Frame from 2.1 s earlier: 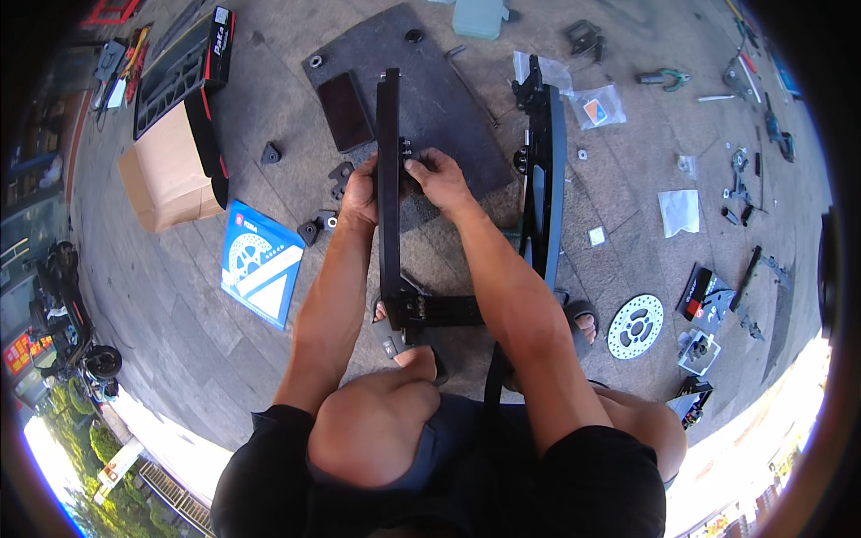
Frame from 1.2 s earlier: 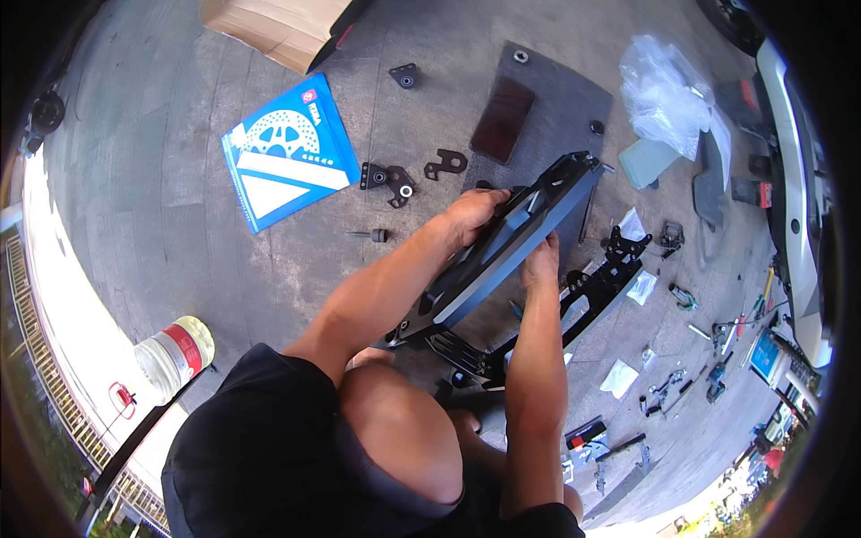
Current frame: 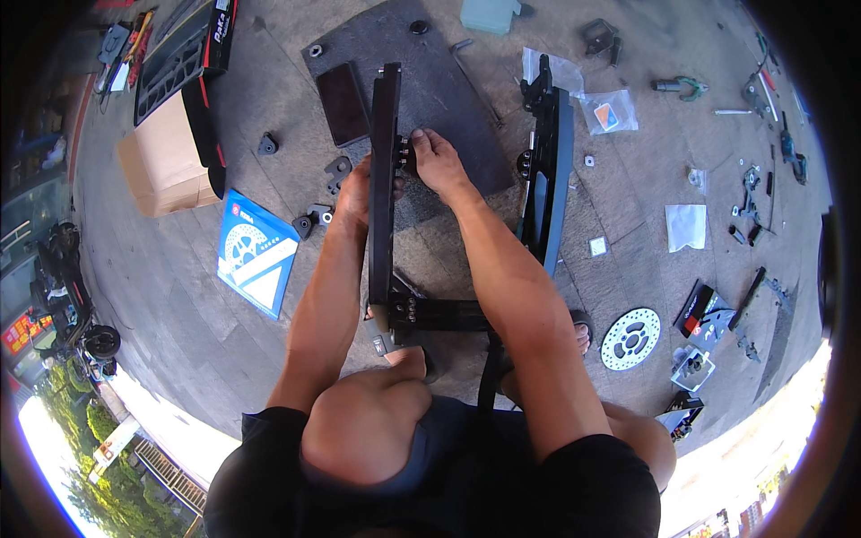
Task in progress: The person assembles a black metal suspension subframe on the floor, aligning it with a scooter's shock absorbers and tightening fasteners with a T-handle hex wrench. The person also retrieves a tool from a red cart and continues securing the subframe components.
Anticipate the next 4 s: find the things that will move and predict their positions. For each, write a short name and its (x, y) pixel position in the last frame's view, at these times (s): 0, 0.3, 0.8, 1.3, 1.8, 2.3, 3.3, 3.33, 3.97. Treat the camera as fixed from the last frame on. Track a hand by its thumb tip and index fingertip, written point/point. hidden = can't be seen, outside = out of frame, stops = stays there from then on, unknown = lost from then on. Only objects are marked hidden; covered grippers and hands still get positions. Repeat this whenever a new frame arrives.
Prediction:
black U-shaped metal subframe: (460, 235) (456, 236) (455, 236) (457, 237) (452, 220) (447, 219) (465, 224) (467, 222) (556, 249)
left hand: (374, 149)/(394, 151) (375, 153)/(393, 155) (374, 152)/(391, 154) (370, 152)/(389, 156) (370, 156)/(389, 157) (369, 152)/(388, 154) (382, 175)/(392, 176) (384, 180)/(392, 178) (358, 228)/(425, 194)
right hand: (411, 136)/(412, 146) (406, 145)/(410, 146) (401, 148)/(404, 150) (404, 143)/(408, 148) (401, 152)/(408, 143) (403, 153)/(411, 155) (543, 207)/(566, 191) (538, 210)/(557, 197) (658, 289)/(605, 268)

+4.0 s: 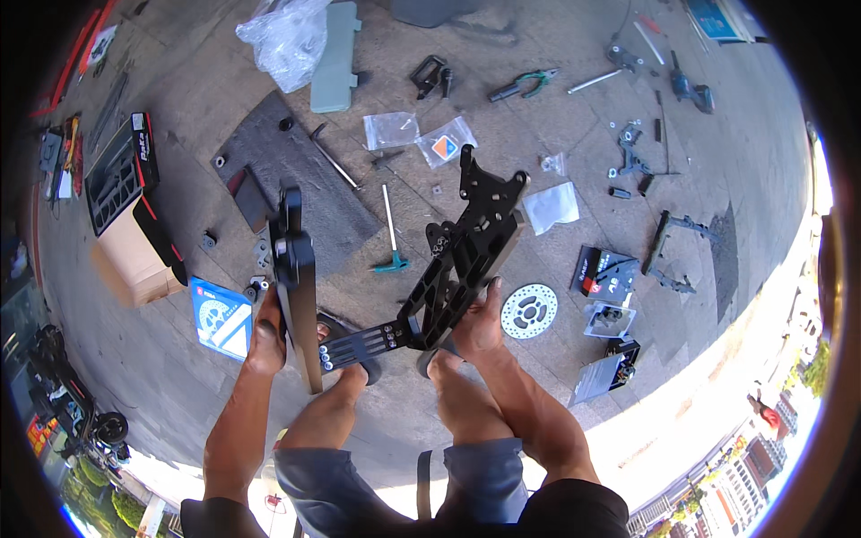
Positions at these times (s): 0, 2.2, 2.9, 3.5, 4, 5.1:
black U-shaped metal subframe: (381, 289) hidden (730, 57) (639, 13) (643, 14) (652, 6)

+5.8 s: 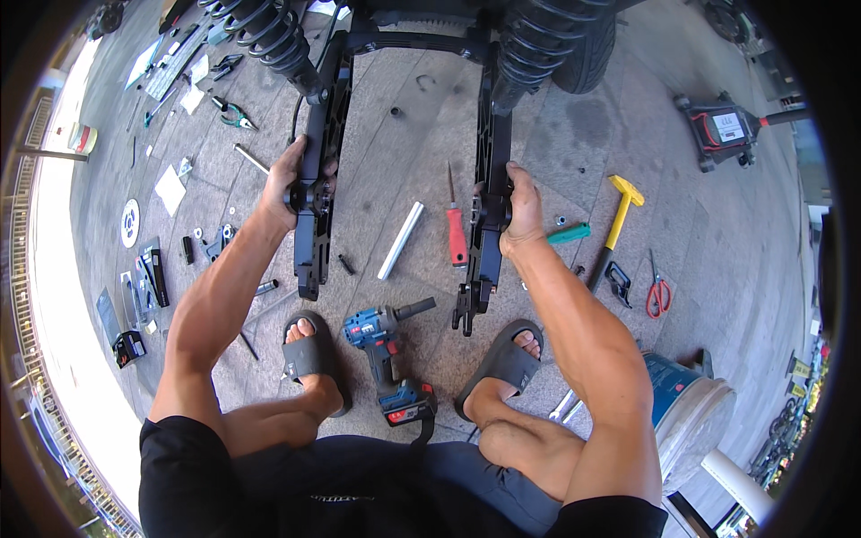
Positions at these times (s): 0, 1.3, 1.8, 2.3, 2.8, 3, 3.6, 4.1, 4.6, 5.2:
black U-shaped metal subframe: (406, 161) (407, 162) (409, 154) (408, 150) (410, 138) (408, 139) (401, 139) (391, 142) (386, 152) (385, 156)
black coil-spring shock absorber: (269, 34) (269, 34) (269, 34) (269, 34) (269, 34) (278, 38) (260, 43) (239, 45) (240, 63) (228, 80)
black coil-spring shock absorber: (545, 40) (545, 40) (545, 40) (545, 40) (545, 40) (545, 40) (620, 65) (609, 75) (611, 70) (600, 67)
left hand: (301, 137)/(325, 144) (331, 159)/(330, 157) (326, 143)/(329, 141) (327, 135)/(330, 138) (339, 140)/(340, 130) (340, 141)/(321, 108) (316, 146)/(327, 122) (305, 150)/(314, 129) (301, 151)/(318, 132) (308, 180)/(308, 155)
right hand: (509, 160)/(489, 170) (517, 168)/(496, 182) (514, 153)/(500, 167) (513, 147)/(497, 160) (523, 150)/(504, 159) (515, 153)/(515, 137) (521, 166)/(508, 150) (520, 199)/(500, 171) (519, 192)/(502, 168) (513, 199)/(500, 169)

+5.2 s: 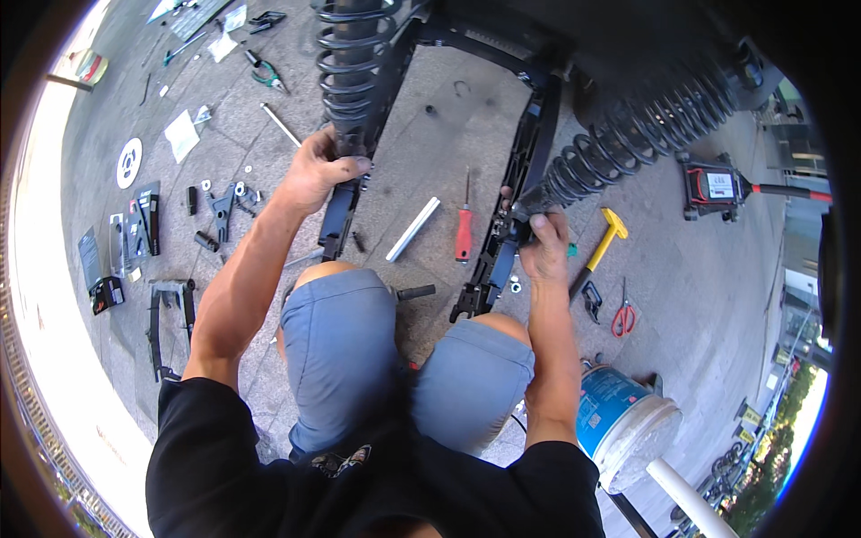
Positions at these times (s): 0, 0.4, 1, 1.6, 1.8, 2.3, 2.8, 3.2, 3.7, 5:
black U-shaped metal subframe: (437, 159) (444, 159) (442, 163) (444, 164) (443, 164) (437, 165) (444, 166) (451, 152) (450, 177) (446, 189)
black coil-spring shock absorber: (352, 61) (350, 61) (353, 61) (354, 64) (353, 65) (362, 57) (370, 41) (408, 4) (467, 1) (458, 24)
black coil-spring shock absorber: (630, 134) (636, 130) (641, 133) (638, 141) (637, 139) (632, 141) (639, 135) (638, 136) (651, 146) (643, 152)
left hand: (364, 163)/(365, 138) (369, 153)/(364, 130) (377, 142)/(368, 125) (376, 144)/(368, 122) (376, 143)/(368, 124) (380, 134)/(366, 126) (389, 128)/(363, 118) (401, 132)/(376, 135) (415, 137)/(396, 139) (411, 136)/(389, 128)
right hand: (534, 220)/(524, 190) (530, 212)/(527, 185) (540, 204)/(534, 189) (532, 221)/(525, 196) (531, 223)/(525, 198) (530, 206)/(523, 200) (530, 193)/(525, 189) (541, 194)/(536, 195) (569, 199)/(552, 202) (566, 198)/(548, 203)

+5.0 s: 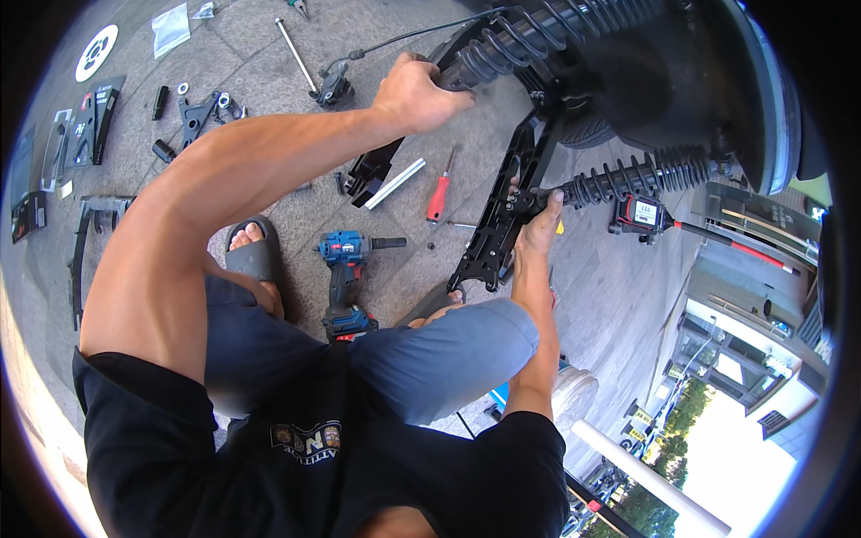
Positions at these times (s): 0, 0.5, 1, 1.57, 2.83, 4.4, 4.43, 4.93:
black U-shaped metal subframe: (464, 155) (457, 147) (446, 145) (448, 141) (425, 161) (435, 159) stops
black coil-spring shock absorber: (538, 36) (518, 41) (515, 50) (511, 40) (548, 19) stops
black coil-spring shock absorber: (632, 178) (631, 170) (631, 162) (625, 153) stops
left hand: (471, 102)/(435, 87) (452, 109)/(427, 86) (448, 103)/(424, 75) (420, 97)/(411, 67) (373, 139)/(361, 114) (182, 141)/(173, 140) (173, 139)/(165, 140) (156, 137)/(147, 135)
right hand: (555, 190)/(534, 189) (543, 191)/(525, 180) (519, 178)/(523, 166) (529, 183)/(519, 169) (470, 208)/(472, 185) (408, 183)/(400, 163) (402, 180)/(395, 160) (329, 158)/(322, 140)

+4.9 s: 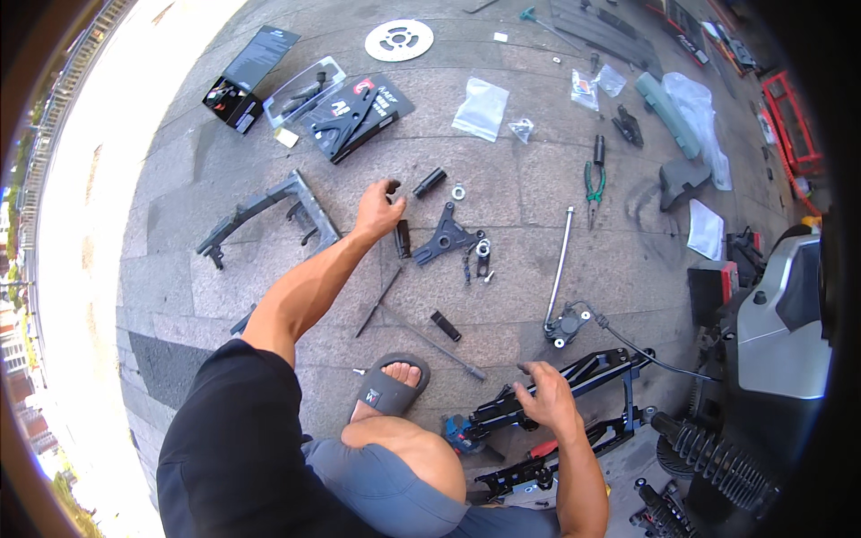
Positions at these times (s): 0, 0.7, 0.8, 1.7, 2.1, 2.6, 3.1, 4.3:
left hand: (402, 199)/(395, 186) (457, 174)/(455, 153) (460, 136)/(458, 118) (448, 111)/(440, 97) (454, 115)/(447, 100) (448, 99)/(441, 88) (468, 218)/(477, 199) outside
right hand: (518, 385)/(525, 366) (504, 371)/(510, 354) (507, 357)/(513, 340) outside (477, 102)/(473, 75) (515, 374)/(523, 358) (534, 498)/(537, 487) (561, 462)/(564, 452)

